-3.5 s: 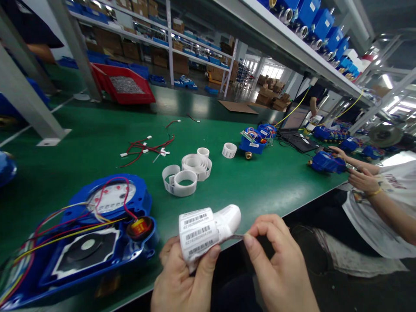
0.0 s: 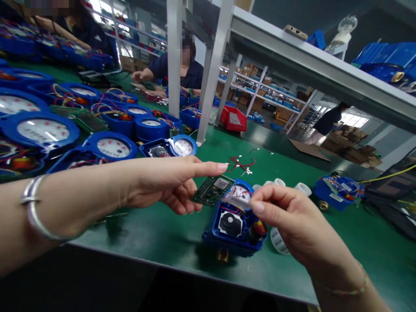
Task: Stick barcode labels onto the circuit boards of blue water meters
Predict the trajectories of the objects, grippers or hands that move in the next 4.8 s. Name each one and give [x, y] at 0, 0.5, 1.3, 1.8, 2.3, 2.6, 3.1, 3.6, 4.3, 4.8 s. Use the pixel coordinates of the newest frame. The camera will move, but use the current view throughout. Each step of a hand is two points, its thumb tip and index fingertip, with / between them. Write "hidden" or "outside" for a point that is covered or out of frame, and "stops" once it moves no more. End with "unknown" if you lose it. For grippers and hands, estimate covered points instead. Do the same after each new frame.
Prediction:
green circuit board: [213, 191] [245, 201] [275, 210] [273, 215] [281, 215] [282, 217] [282, 218] [284, 218] [271, 188] [269, 190]
white barcode label: [242, 202] [329, 169] [331, 213] [316, 212] [287, 282] [286, 258] [281, 262] [283, 262] [239, 247] [236, 244]
left hand: [227, 165]/[212, 179] [232, 198]/[221, 149] [272, 238]/[275, 189] [270, 241]/[265, 190] [260, 226]/[277, 194] [265, 235]/[288, 197] [261, 237]/[287, 201] [265, 234]/[287, 201] [264, 214]/[255, 172] [265, 218]/[253, 174]
right hand: [252, 204]/[250, 202] [254, 213]/[319, 193] [289, 231]/[319, 224] [286, 239]/[305, 222] [308, 296]/[301, 308] [300, 267]/[300, 269] [289, 263]/[295, 268] [292, 264]/[295, 271] [253, 254]/[249, 258] [249, 253]/[247, 257]

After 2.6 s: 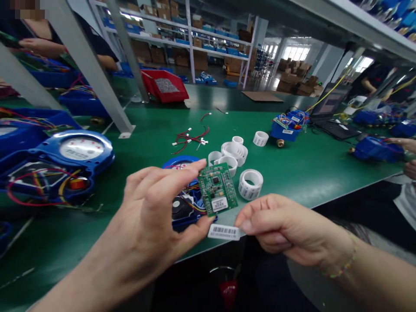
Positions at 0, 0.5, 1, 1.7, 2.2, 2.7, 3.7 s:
green circuit board: [217, 189] [218, 189] [219, 189] [208, 154] [208, 156] stops
white barcode label: [224, 232] [226, 234] [224, 236] [181, 245] [177, 244] [175, 245] [174, 241]
left hand: [205, 217]/[207, 169] [205, 218]/[210, 172] [206, 215]/[207, 173] [198, 196]/[163, 154] [199, 200]/[160, 158] stops
right hand: [239, 234]/[241, 234] [233, 231]/[239, 233] [232, 234]/[239, 237] [205, 237]/[202, 243] [200, 239]/[200, 243] [198, 238]/[198, 242] [195, 239]/[195, 238]

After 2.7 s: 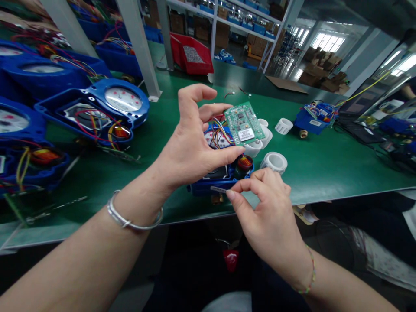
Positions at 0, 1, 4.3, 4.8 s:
green circuit board: [243, 124] [243, 125] [337, 129] [337, 129]
white barcode label: [219, 190] [220, 185] [352, 139] [352, 139]
right hand: [234, 191]/[232, 195] [232, 191]/[231, 191] [313, 131]/[314, 131] [134, 105]/[135, 112]

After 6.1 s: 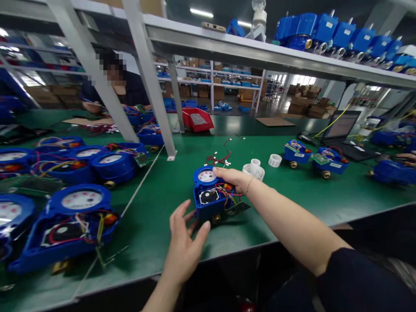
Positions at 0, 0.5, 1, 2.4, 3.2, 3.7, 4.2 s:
roll of barcode labels: [269, 201] [269, 201] [269, 201] [269, 201] [269, 198] [277, 208] [286, 272]
green circuit board: [237, 209] [239, 207] [239, 204] stops
left hand: [204, 222]/[191, 202] [208, 224]/[196, 213] [225, 215]/[228, 213] [231, 215]/[232, 222] [233, 213]/[234, 219] unknown
right hand: [208, 170]/[207, 172] [249, 224]/[255, 204] [239, 219]/[249, 194] [247, 221]/[263, 180] [275, 205]/[271, 204] [282, 209]/[282, 216] [301, 266]/[300, 261]

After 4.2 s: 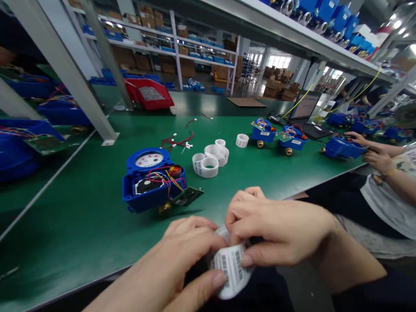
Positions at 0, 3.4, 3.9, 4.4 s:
roll of barcode labels: [229, 267] [213, 213] [212, 213] [212, 219]
right hand: [240, 262]/[240, 256] [234, 222]/[232, 230] [235, 221]/[230, 233] [236, 210]/[235, 226]

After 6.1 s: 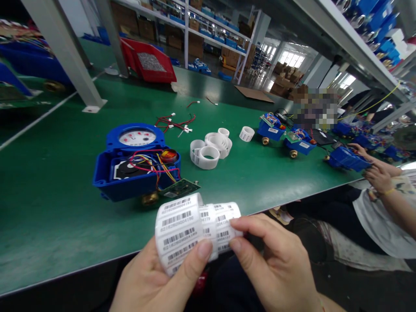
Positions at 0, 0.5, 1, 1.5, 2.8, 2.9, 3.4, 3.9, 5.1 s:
roll of barcode labels: [194, 232] [193, 234] [194, 232] [195, 232] [204, 219] [206, 217] [213, 214] [211, 215] [223, 221]
white barcode label: [223, 234] [225, 228] [227, 229] [228, 229] [235, 220] [237, 220] [241, 222] [243, 215] [270, 172]
left hand: [211, 238]/[197, 215] [212, 236]/[186, 212] [210, 243]/[191, 218] [208, 239]/[188, 214] [217, 217]/[203, 194] [220, 214]/[207, 194] [223, 209]/[201, 189] [232, 219]/[207, 203] [226, 231]/[223, 210]
right hand: [233, 238]/[228, 229] [243, 234]/[231, 233] [241, 232]/[230, 235] [244, 233]/[235, 237] [248, 231]/[244, 234] [250, 230]/[247, 232] [256, 223]/[257, 231] [256, 219]/[257, 222] [242, 210]/[271, 186]

